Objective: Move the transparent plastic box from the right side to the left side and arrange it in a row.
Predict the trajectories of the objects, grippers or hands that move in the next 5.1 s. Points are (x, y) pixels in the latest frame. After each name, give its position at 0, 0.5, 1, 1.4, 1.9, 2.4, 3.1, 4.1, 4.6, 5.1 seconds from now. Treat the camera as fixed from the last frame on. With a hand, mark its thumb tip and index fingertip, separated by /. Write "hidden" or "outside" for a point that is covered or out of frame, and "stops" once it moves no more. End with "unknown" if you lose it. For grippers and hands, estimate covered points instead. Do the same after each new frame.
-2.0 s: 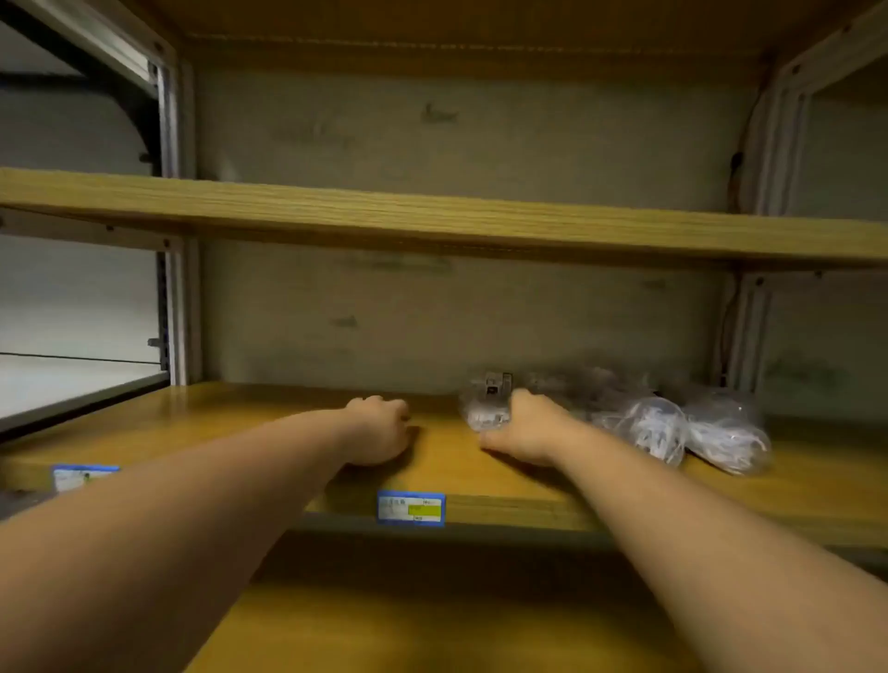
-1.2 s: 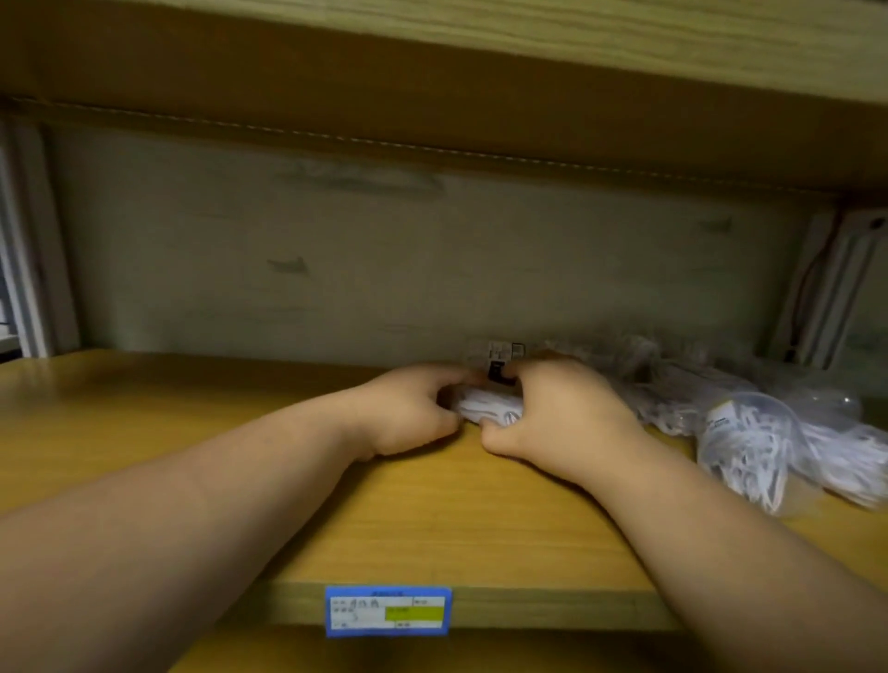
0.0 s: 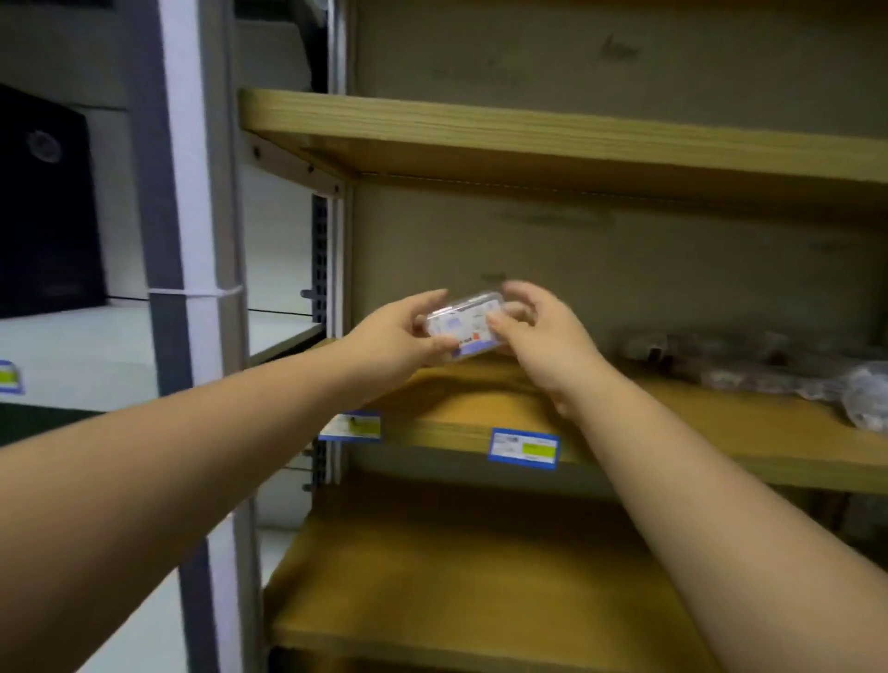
transparent plastic box with blue label: (465, 325) (387, 348) (394, 318) (393, 324) stops
transparent plastic box with blue label: (728, 377) (728, 377) (728, 377) (728, 377) (728, 377) (728, 377) (728, 377) (728, 377) (697, 375) (667, 373)
left hand: (459, 341)/(455, 294) (356, 340)/(359, 336) (356, 308)/(359, 306) (361, 314)/(368, 310) (352, 314)/(354, 311) (353, 328)/(350, 336) (557, 381)/(551, 356) (706, 394)/(706, 377) (705, 365)/(693, 362) (674, 371)/(703, 347)
right hand: (493, 319)/(504, 291) (417, 348)/(413, 338) (419, 328)/(416, 317) (417, 320)/(413, 326) (420, 329)/(409, 331) (439, 360)/(425, 352) (568, 373)/(548, 358) (826, 406)/(786, 367) (720, 381)/(708, 380) (703, 372)/(718, 379)

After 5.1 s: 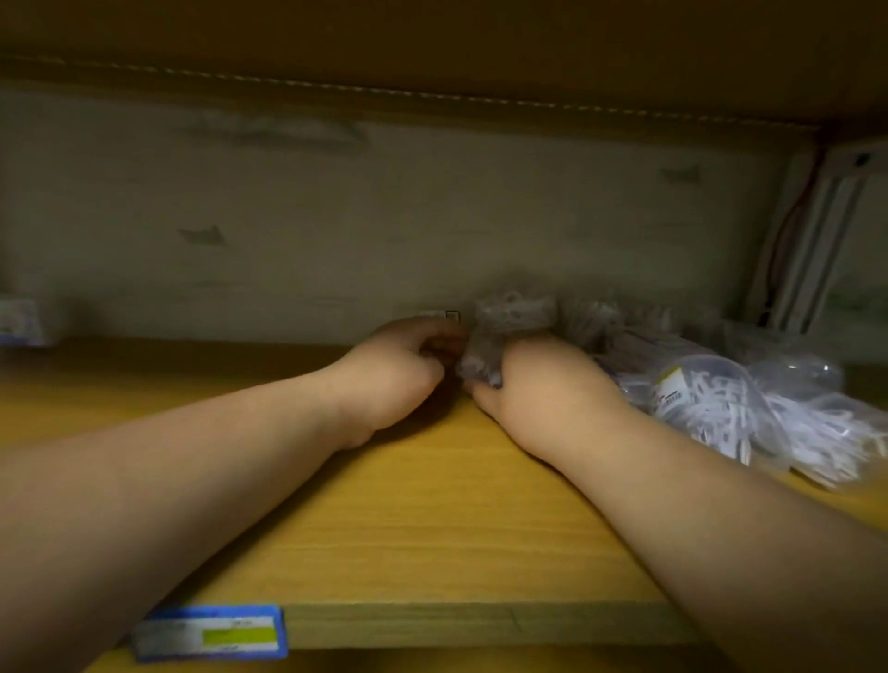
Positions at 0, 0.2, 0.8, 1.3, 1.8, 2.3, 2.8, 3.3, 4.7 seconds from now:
transparent plastic box with blue label: (484, 361) (477, 348) (461, 352) (486, 438) (475, 434) outside outside outside outside
left hand: (426, 375)/(475, 333) (433, 342)/(443, 319) (416, 378)/(427, 362) (402, 466)/(436, 453) (360, 462)/(423, 451) outside outside outside outside
right hand: (463, 375)/(496, 382) (475, 351)/(498, 377) (478, 362)/(491, 360) (543, 512)/(507, 449) (519, 476)/(489, 416) outside outside outside outside

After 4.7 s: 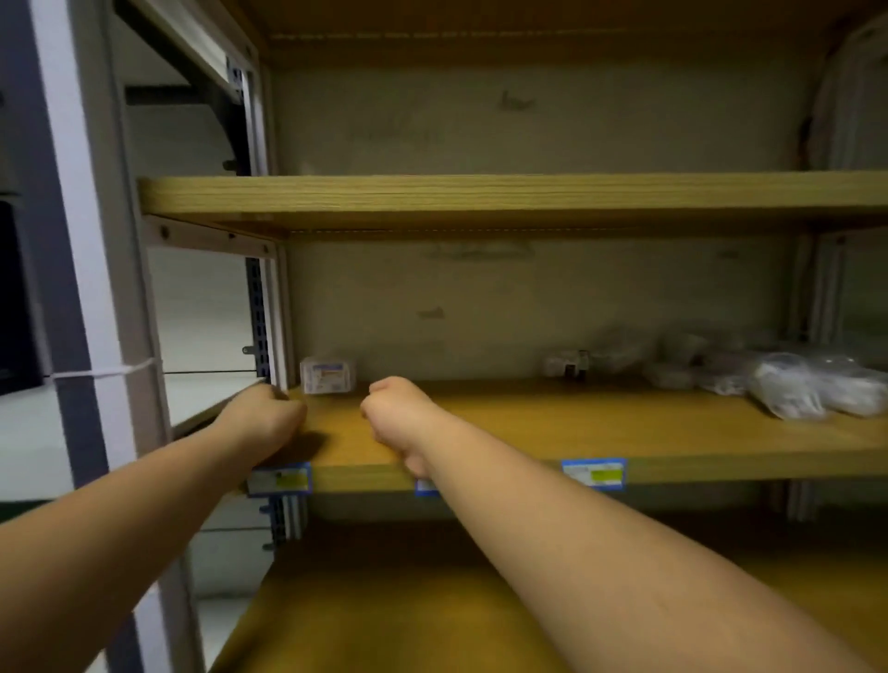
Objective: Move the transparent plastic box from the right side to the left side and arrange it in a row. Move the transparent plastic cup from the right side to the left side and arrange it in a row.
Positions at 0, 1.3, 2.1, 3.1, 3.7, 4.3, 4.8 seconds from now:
small transparent cup with black label: (568, 365) (568, 365) (568, 365) (557, 348) (610, 364) (670, 392) (657, 391)
left hand: (299, 405)/(299, 414) (613, 377)/(614, 374) (622, 400)/(614, 395) (549, 346)/(547, 341) (615, 368)/(604, 373) (683, 409)/(665, 391) (671, 404)/(651, 392)
right hand: (370, 413)/(365, 395) (687, 379)/(655, 394) (670, 404)/(641, 387) (570, 345)/(563, 357) (609, 369)/(608, 369) (680, 406)/(669, 403) (668, 401)/(655, 398)

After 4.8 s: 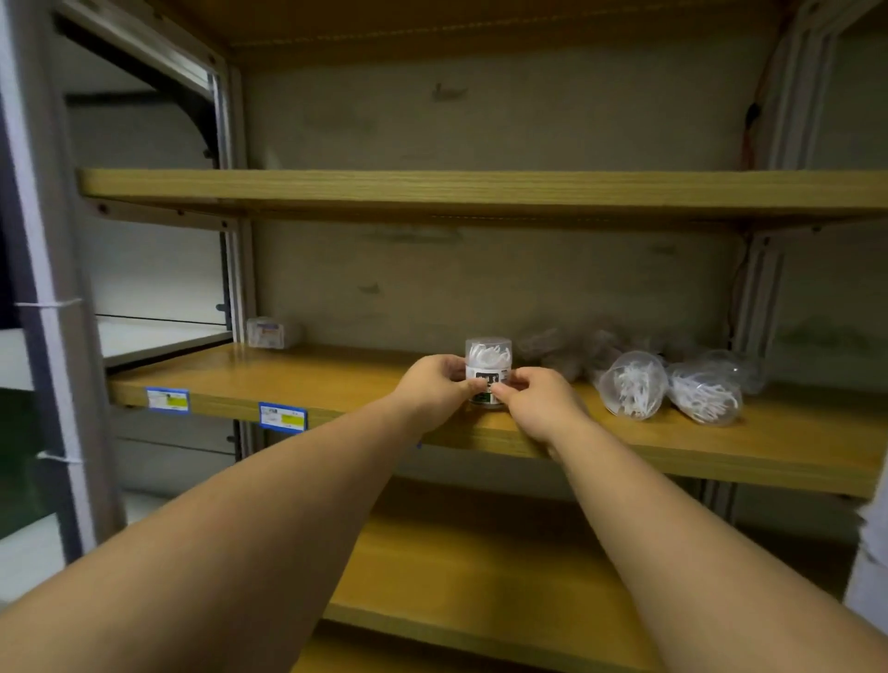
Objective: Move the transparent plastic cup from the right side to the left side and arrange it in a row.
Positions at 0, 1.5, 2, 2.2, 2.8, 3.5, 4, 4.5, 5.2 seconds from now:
small transparent cup with black label: (487, 372) (318, 350) (355, 336) stops
left hand: (485, 383)/(484, 373) (308, 358)/(315, 353) (351, 333)/(352, 340) (354, 338)/(357, 338) (352, 355)/(357, 344) (304, 357)/(310, 347) (309, 364)/(317, 354) (519, 383)/(524, 362) (525, 392)/(525, 369)
right hand: (493, 382)/(498, 380) (322, 361)/(336, 365) (364, 341)/(365, 347) (367, 340)/(369, 345) (374, 341)/(380, 342) (347, 367)/(347, 359) (336, 359)/(338, 366) (545, 374)/(532, 377) (553, 385)/(544, 364)

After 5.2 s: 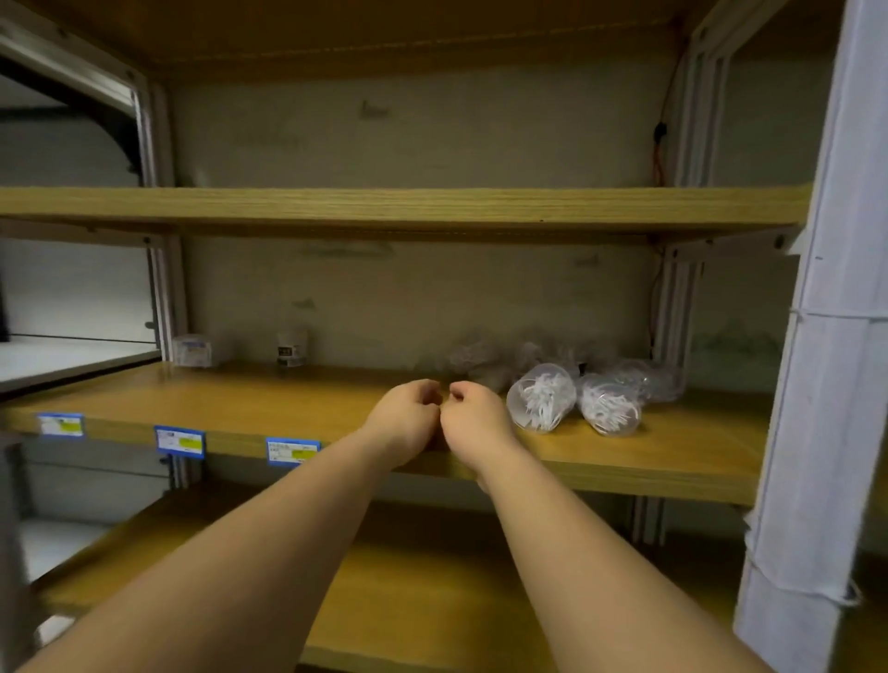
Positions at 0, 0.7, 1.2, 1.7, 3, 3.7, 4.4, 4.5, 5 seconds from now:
transparent cup with white and yellow label: (472, 352) (472, 352) (453, 334) (427, 337) (433, 375) (327, 373) (336, 364) (341, 344) (369, 349)
left hand: (430, 406)/(437, 382) (433, 362)/(432, 352) (444, 341)/(434, 332) (426, 320)/(420, 311) (421, 399)/(413, 385) (306, 389)/(311, 368) (319, 381)/(322, 362) (325, 357)/(330, 344) (360, 355)/(366, 342)
right hand: (455, 399)/(453, 377) (425, 346)/(418, 349) (456, 354)/(467, 348) (438, 327)/(458, 304) (439, 384)/(443, 375) (332, 384)/(342, 366) (339, 376)/(347, 362) (346, 355)/(358, 344) (373, 354)/(379, 348)

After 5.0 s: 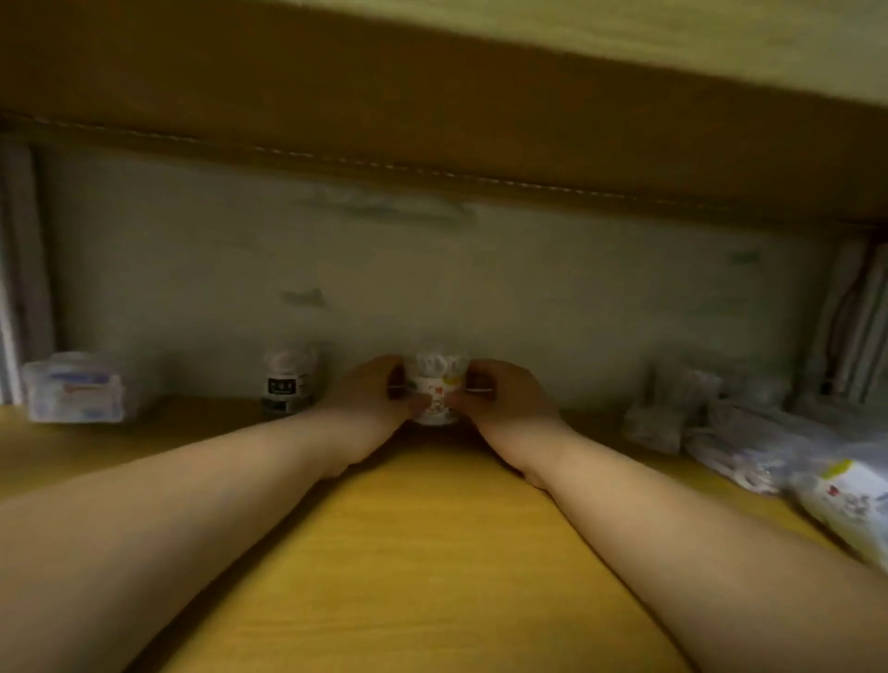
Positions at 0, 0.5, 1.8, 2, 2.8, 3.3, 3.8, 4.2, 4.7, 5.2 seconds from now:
transparent cup with white and yellow label: (851, 500) (851, 500) (851, 500) (831, 484) (761, 449) (757, 453) (488, 442) (521, 454) (494, 438) (437, 405)
left hand: (429, 394)/(426, 368) (440, 407)/(417, 378) (531, 515)/(512, 505) (783, 518)/(729, 510) outside outside (559, 576)/(515, 499) (528, 585)/(510, 489) (540, 556)/(502, 487) (434, 434)/(422, 402)
right hand: (448, 392)/(448, 378) (438, 407)/(460, 380) (668, 533)/(626, 478) outside outside/(884, 507) outside (550, 566)/(546, 494) (583, 575)/(559, 506) (550, 537)/(531, 473) (451, 431)/(451, 418)

